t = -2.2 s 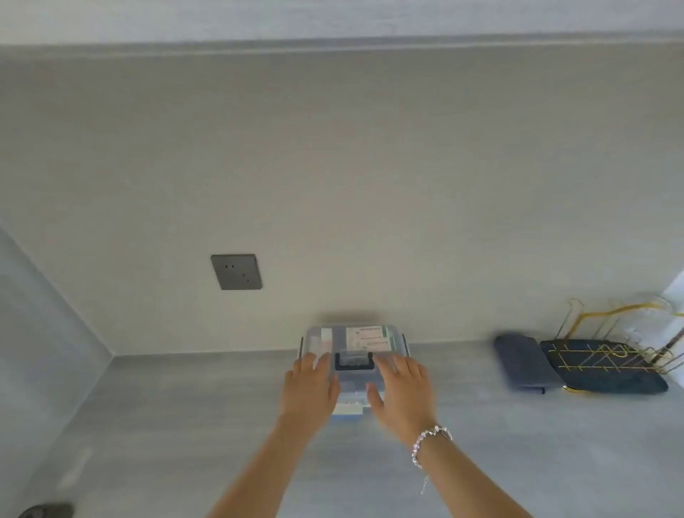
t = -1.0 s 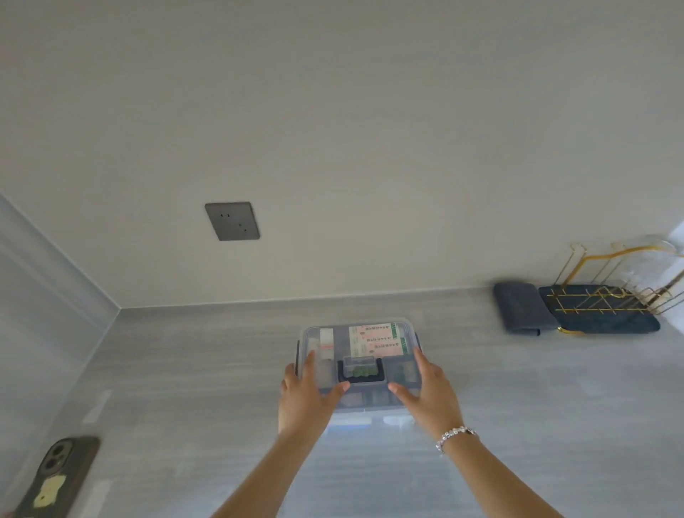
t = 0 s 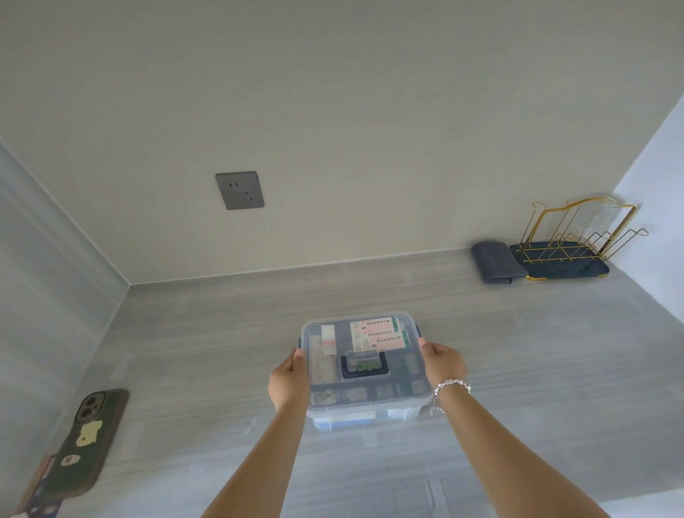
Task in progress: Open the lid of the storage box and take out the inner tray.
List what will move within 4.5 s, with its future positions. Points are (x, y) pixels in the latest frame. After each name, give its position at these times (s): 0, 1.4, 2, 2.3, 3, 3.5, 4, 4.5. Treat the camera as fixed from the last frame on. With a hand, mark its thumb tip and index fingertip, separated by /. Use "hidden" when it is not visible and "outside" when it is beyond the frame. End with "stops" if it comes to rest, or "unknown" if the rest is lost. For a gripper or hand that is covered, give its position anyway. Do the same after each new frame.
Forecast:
clear lid with blue handle: (364, 361) (363, 361) (380, 347) (442, 316) (542, 290) (511, 324) stops
left hand: (297, 350)/(311, 355) (310, 346)/(297, 340) (315, 310)/(321, 313) (383, 267)/(378, 267) (487, 277)/(486, 287) (491, 338)/(464, 326) (481, 325)/(474, 316) (377, 346)/(376, 333)
right hand: (422, 339)/(417, 362) (417, 343)/(422, 332) (444, 313)/(445, 319) (512, 276)/(514, 302) (597, 276)/(618, 295) (565, 344)/(562, 347) (539, 333)/(544, 319) (425, 344)/(424, 327)

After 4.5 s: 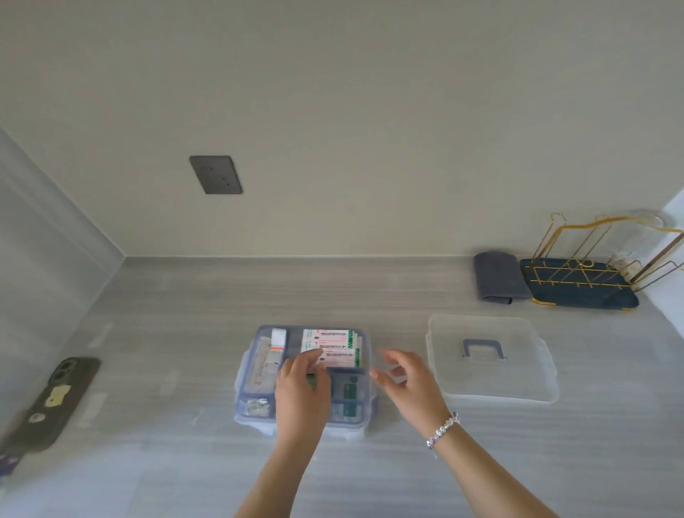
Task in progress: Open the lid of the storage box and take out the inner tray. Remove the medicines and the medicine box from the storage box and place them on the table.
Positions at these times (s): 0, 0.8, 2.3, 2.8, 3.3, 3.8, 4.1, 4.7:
blue compartment tray with small medical supplies: (307, 375) (303, 374) (450, 388) (507, 455) (486, 439) stops
left hand: (316, 364)/(320, 348) (256, 361)/(249, 368) (387, 357)/(383, 361) (446, 430)/(438, 424) (429, 416)/(422, 412) (424, 399)/(430, 399) (353, 386)/(366, 390) (288, 384)/(294, 375)
right hand: (371, 369)/(377, 349) (362, 372)/(366, 382) (523, 384)/(526, 376) (566, 450)/(562, 443) (537, 435)/(537, 428) (507, 412)/(505, 400) (414, 395)/(413, 385) (324, 393)/(337, 374)

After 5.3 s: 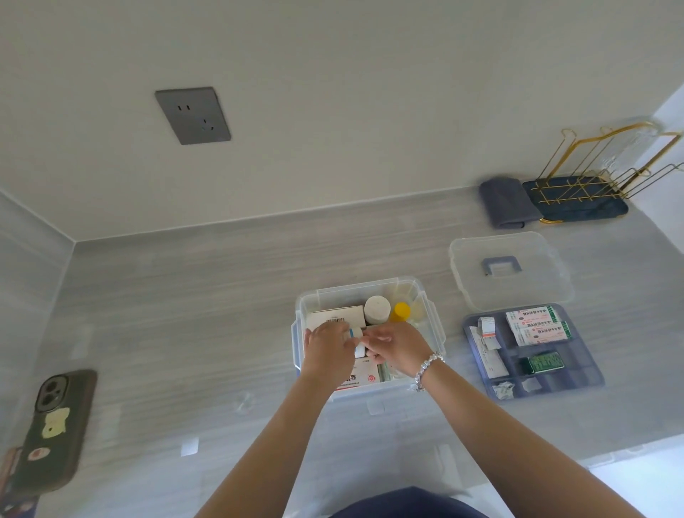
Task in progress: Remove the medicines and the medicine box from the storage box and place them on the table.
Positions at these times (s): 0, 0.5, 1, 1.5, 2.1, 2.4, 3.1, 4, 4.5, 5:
white pill bottle with blue-striped label: (342, 342) (348, 339) (400, 325) (500, 349) (479, 379) (467, 387) stops
left hand: (351, 335)/(348, 324) (350, 339)/(344, 315) (402, 327)/(382, 299) (498, 326)/(489, 306) (481, 379)/(481, 362) (467, 387)/(462, 372) (416, 338)/(428, 337) (378, 339)/(377, 332) (379, 340)/(374, 331) (389, 340)/(387, 330)
right hand: (363, 336)/(360, 334) (366, 335)/(365, 336) (422, 318)/(424, 321) (519, 361)/(511, 347) (489, 367)/(474, 362) (479, 379)/(469, 368) (444, 339)/(441, 335) (387, 332)/(386, 319) (388, 337)/(383, 318) (394, 340)/(395, 328)

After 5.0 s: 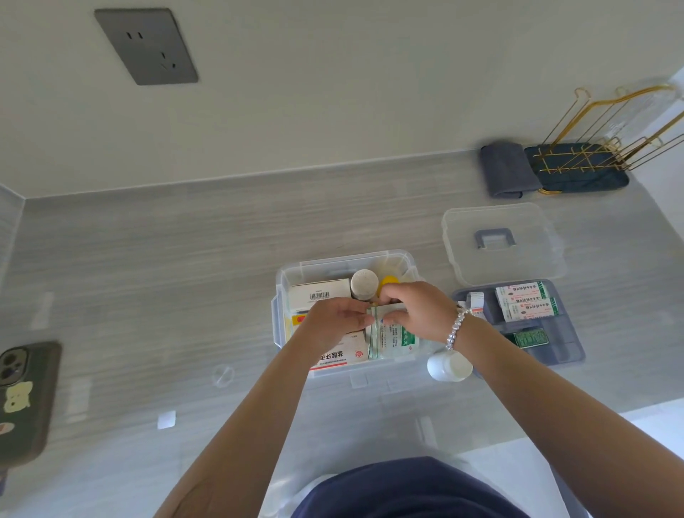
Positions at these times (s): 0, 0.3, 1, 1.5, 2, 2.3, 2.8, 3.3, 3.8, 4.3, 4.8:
bunch of white and green medicine sachets: (393, 329) (391, 307) (438, 314) (530, 392) (503, 403) stops
white medicine box with red stripe: (338, 352) (338, 352) (338, 352) (338, 352) (338, 352) (338, 352) (338, 352) (338, 352) (333, 353) (348, 335) (401, 303)
left hand: (376, 317)/(374, 307) (378, 304)/(382, 291) (432, 319)/(433, 301) (538, 398)/(524, 381) (498, 408)/(494, 404) (501, 399)/(493, 396) (460, 364)/(474, 364) (355, 328)/(367, 335) (343, 321)/(346, 320) (355, 319)/(363, 310) (398, 303)/(386, 298)
right hand: (380, 317)/(382, 304) (380, 286)/(381, 280) (448, 290)/(440, 279) (548, 393)/(537, 377) (514, 400)/(515, 390) (521, 393)/(523, 381) (502, 363)/(501, 360) (402, 334)/(397, 323) (361, 335)/(368, 343) (370, 306)/(364, 309) (423, 307)/(411, 297)

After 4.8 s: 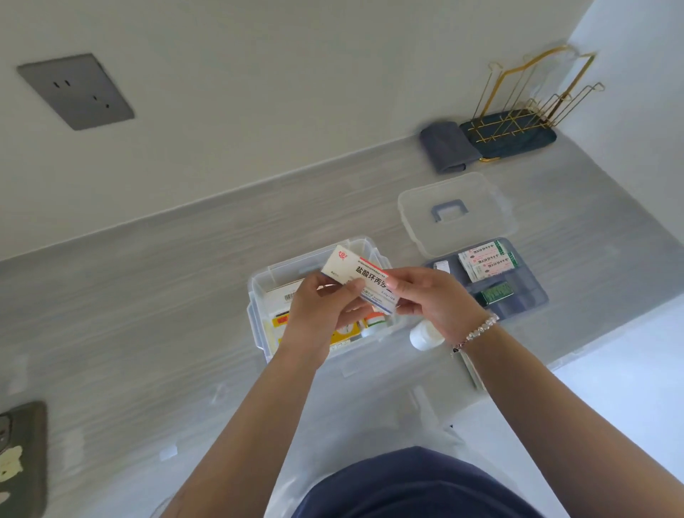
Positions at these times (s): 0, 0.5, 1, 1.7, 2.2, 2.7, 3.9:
white medicine box with red stripe: (362, 279) (457, 292) (536, 322) (535, 324) (529, 328) stops
left hand: (361, 280)/(351, 279) (439, 303)/(436, 301) (519, 338)/(513, 331) (543, 341)/(518, 325) (491, 313)/(501, 296) (355, 315)/(365, 302) (311, 311)/(310, 298)
right hand: (384, 279)/(373, 273) (488, 272)/(485, 268) (557, 310)/(548, 293) (558, 315)/(550, 308) (525, 291)/(525, 289) (390, 298)/(382, 294) (346, 297)/(345, 304)

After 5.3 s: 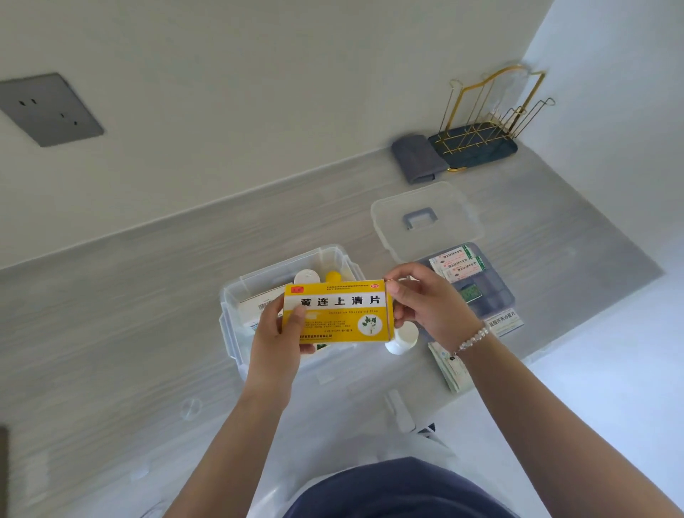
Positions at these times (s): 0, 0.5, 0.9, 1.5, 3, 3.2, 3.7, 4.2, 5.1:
yellow medicine box: (337, 312) (390, 322) (430, 334) (472, 347) (496, 324) (499, 338) (552, 348) (545, 348) (582, 356)
left hand: (296, 302)/(300, 290) (340, 312)/(344, 303) (374, 332)/(381, 323) (406, 352)/(404, 340) (447, 335)/(447, 326) (462, 345)/(454, 337) (526, 355)/(528, 351) (515, 358)/(518, 357) (429, 338)/(443, 319)
right hand: (386, 286)/(385, 284) (435, 297)/(436, 296) (465, 296)/(467, 293) (488, 298)/(498, 301) (503, 300)/(489, 281) (504, 316)/(498, 310) (559, 328)/(553, 326) (545, 336)/(537, 336) (475, 301)/(471, 298)

